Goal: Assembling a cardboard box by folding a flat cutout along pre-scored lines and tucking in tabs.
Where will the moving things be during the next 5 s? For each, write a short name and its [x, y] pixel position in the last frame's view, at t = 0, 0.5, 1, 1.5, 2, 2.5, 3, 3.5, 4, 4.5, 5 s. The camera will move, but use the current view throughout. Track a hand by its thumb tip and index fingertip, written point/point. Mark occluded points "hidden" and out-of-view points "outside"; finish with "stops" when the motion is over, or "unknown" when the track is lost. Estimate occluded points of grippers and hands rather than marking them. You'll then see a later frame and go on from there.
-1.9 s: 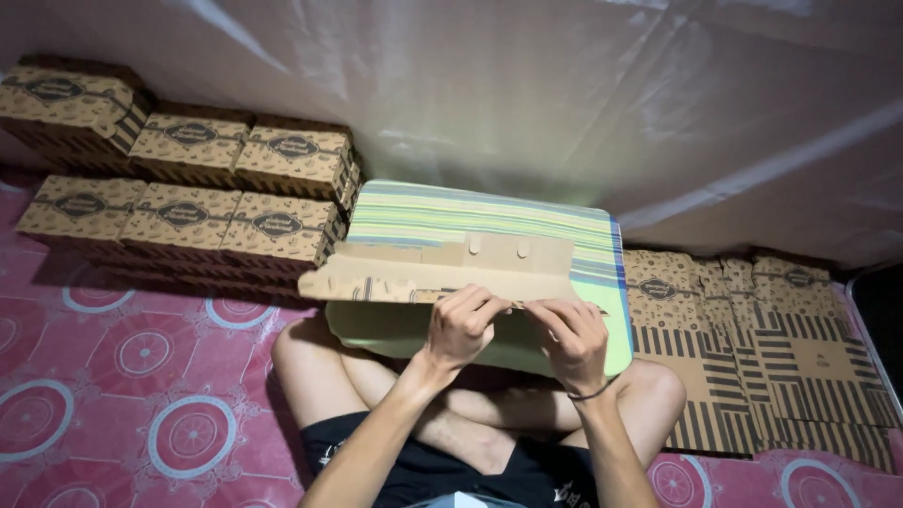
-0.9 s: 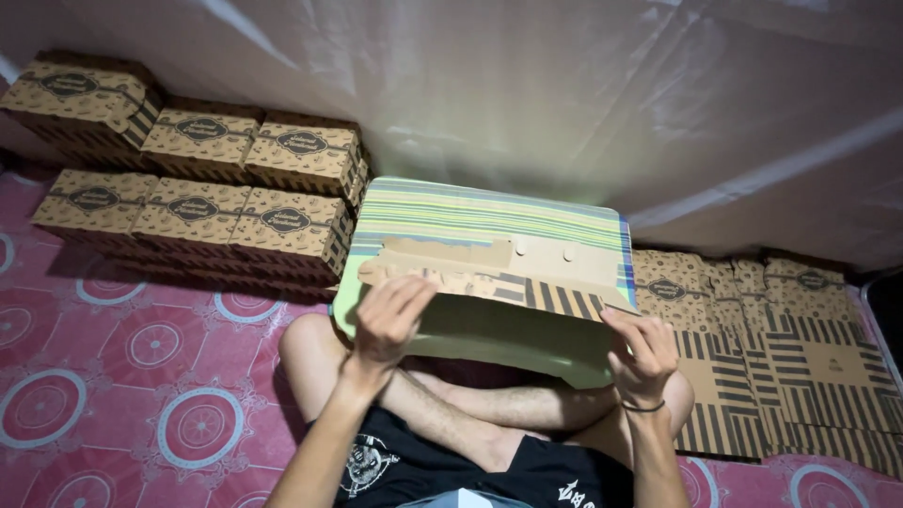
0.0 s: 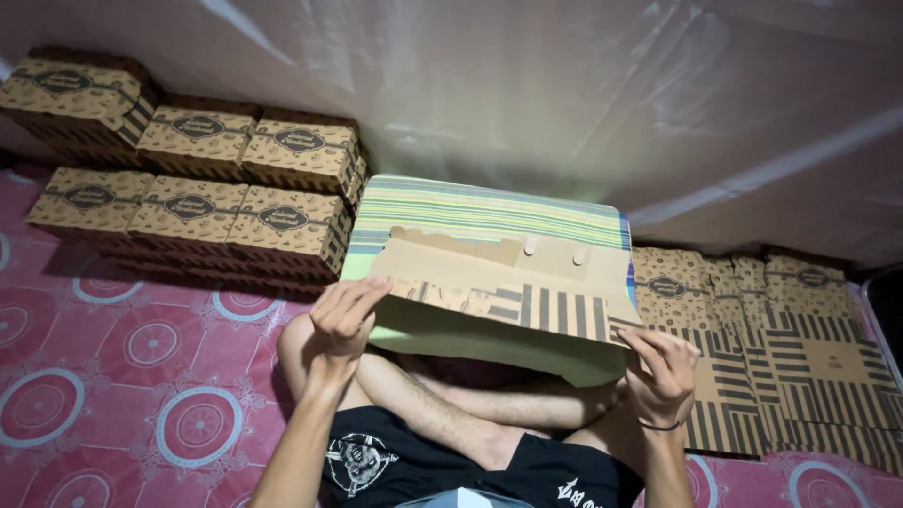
brown printed cardboard box: [502, 285] [521, 275] [487, 270] [482, 275] [493, 281] [493, 273] [490, 258] stops
left hand: [375, 286]/[387, 284] [388, 247]/[396, 221] [470, 347]/[445, 295] [436, 340]/[420, 305] [455, 351]/[415, 314] [447, 335]/[422, 300] [444, 288]/[430, 297] [469, 296]/[464, 298] [538, 337]/[535, 306] [540, 338]/[532, 317] [532, 334]/[529, 318]
right hand: [626, 350]/[622, 332] [551, 361]/[551, 362] [466, 389]/[453, 375] [569, 367]/[604, 339] [532, 384]/[552, 355] [557, 344]/[582, 326] [538, 300]/[560, 300] [534, 324]/[550, 304] [539, 323]/[552, 309] [547, 328]/[552, 317] [553, 337]/[569, 310]

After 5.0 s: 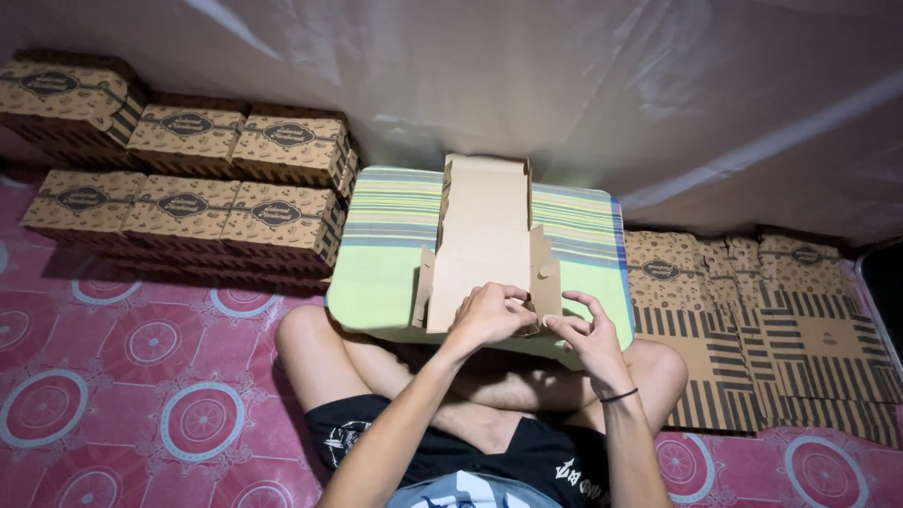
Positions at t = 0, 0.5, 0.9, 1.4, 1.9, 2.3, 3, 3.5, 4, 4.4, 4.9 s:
left hand: [528, 321]/[525, 305] [531, 318]/[531, 307] [533, 319]/[527, 306] [535, 319]/[527, 305] [533, 317]/[529, 304] [531, 317]/[531, 304] [470, 293]/[477, 274] [433, 315]/[417, 290] [431, 313]/[422, 293] [430, 313]/[421, 296] [448, 316]/[433, 299]
right hand: [549, 323]/[565, 296] [538, 321]/[557, 295] [540, 323]/[556, 295] [542, 323]/[555, 293] [547, 317]/[553, 293] [546, 313]/[542, 305] [545, 325]/[552, 293] [553, 317]/[563, 280] [511, 307]/[509, 295] [449, 311]/[452, 309] [456, 311]/[450, 312]

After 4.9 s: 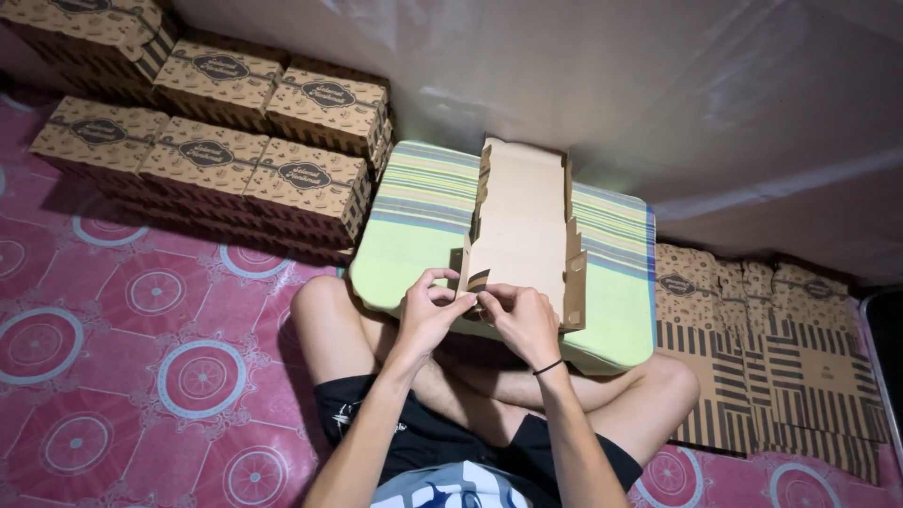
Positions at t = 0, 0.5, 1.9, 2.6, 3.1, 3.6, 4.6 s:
left hand: [478, 301]/[463, 281] [474, 299]/[454, 281] [476, 293]/[471, 287] [467, 290]/[478, 253] [460, 296]/[460, 289] [474, 289]/[462, 282] [468, 297]/[461, 282]
right hand: [488, 298]/[480, 297] [489, 302]/[483, 293] [486, 306]/[483, 294] [530, 302]/[530, 288] [565, 316]/[580, 305] [574, 310]/[585, 309] [574, 317]/[581, 316]

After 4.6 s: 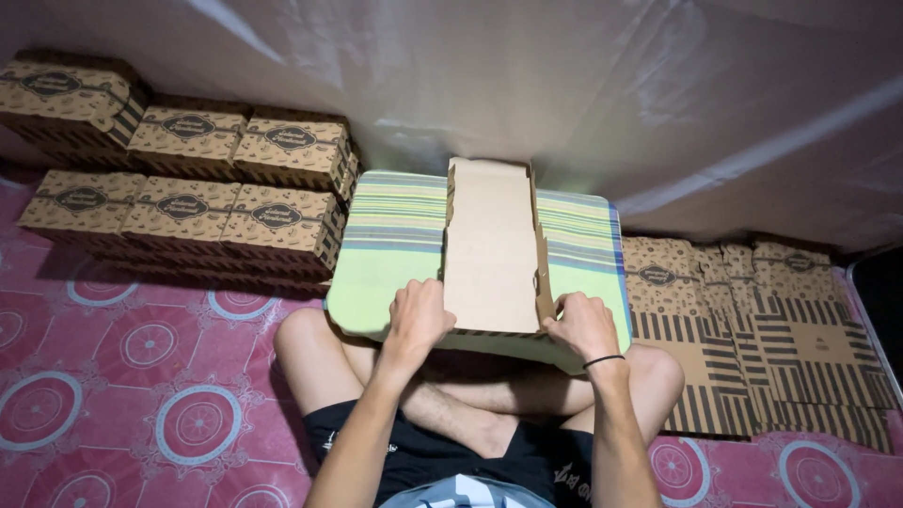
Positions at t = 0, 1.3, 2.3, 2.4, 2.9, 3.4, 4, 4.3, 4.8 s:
brown printed cardboard box: [492, 248] [492, 248] [495, 252] [496, 252] [495, 264] stops
left hand: [441, 316]/[435, 302] [444, 264]/[453, 235] [447, 239]/[451, 250] [451, 241]/[449, 243] [483, 260]/[482, 252] [475, 259]/[475, 256] [457, 252]/[467, 256] [468, 261]/[475, 249] [547, 262]/[540, 274]
right hand: [547, 321]/[554, 320] [542, 278]/[532, 232] [553, 267]/[560, 223] [548, 272]/[530, 232] [525, 262]/[526, 247] [524, 258]/[508, 254] [534, 271]/[519, 255] [552, 266]/[563, 240] [546, 282]/[554, 258]

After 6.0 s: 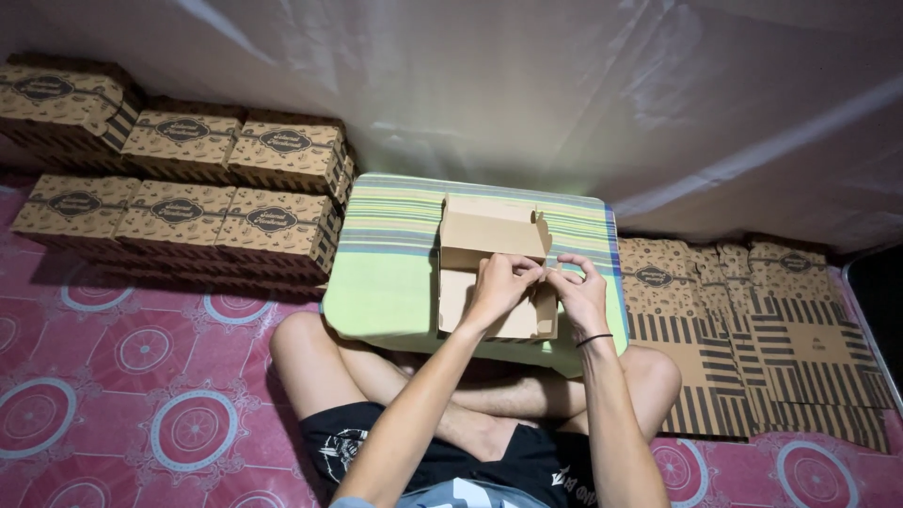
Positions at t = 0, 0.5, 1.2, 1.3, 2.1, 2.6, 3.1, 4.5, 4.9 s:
left hand: [540, 274]/[541, 270] [538, 273]/[539, 269] [537, 275]/[533, 276] [532, 280]/[532, 278] [447, 266]/[430, 248] [446, 273]/[435, 257] [439, 272]/[433, 260] [451, 274]/[443, 261] [450, 275]/[436, 262]
right hand: [543, 273]/[558, 258] [548, 272]/[554, 261] [544, 273]/[548, 268] [536, 273]/[549, 265] [544, 274]/[549, 267] [508, 267]/[515, 265] [450, 266]/[449, 266] [460, 269]/[458, 270] [456, 272]/[455, 269]

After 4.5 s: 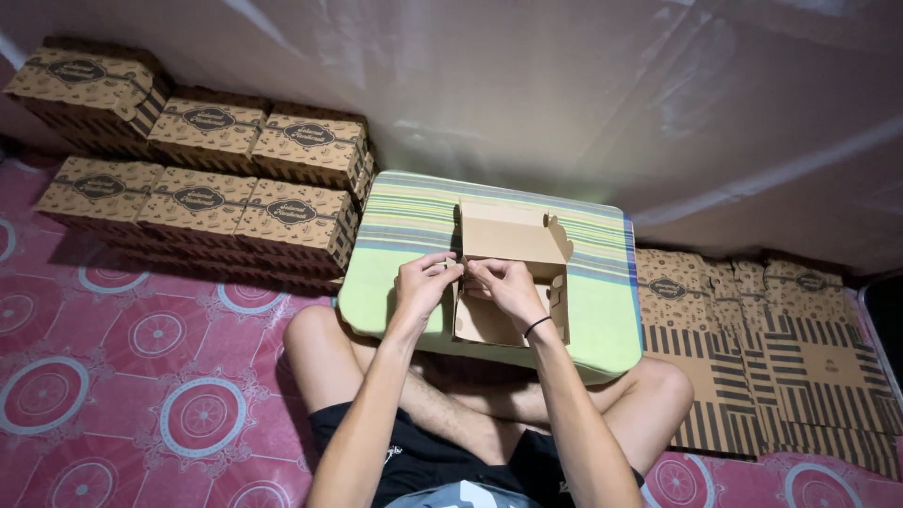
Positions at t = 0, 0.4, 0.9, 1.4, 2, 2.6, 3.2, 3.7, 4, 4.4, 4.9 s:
left hand: [463, 270]/[455, 257] [462, 271]/[448, 258] [467, 268]/[452, 258] [467, 271]/[452, 258] [462, 267]/[451, 260] [472, 272]/[454, 256] [452, 270]/[452, 256] [449, 267]/[448, 232] [454, 271]/[445, 229] [470, 274]/[454, 229] [463, 251]/[457, 181]
right hand: [473, 266]/[470, 267] [468, 269]/[467, 266] [466, 267]/[469, 267] [465, 266]/[469, 271] [463, 268]/[468, 269] [470, 266]/[469, 271] [491, 280]/[485, 267] [551, 276]/[559, 295] [550, 282]/[553, 286] [543, 281]/[555, 271] [559, 236]/[590, 209]

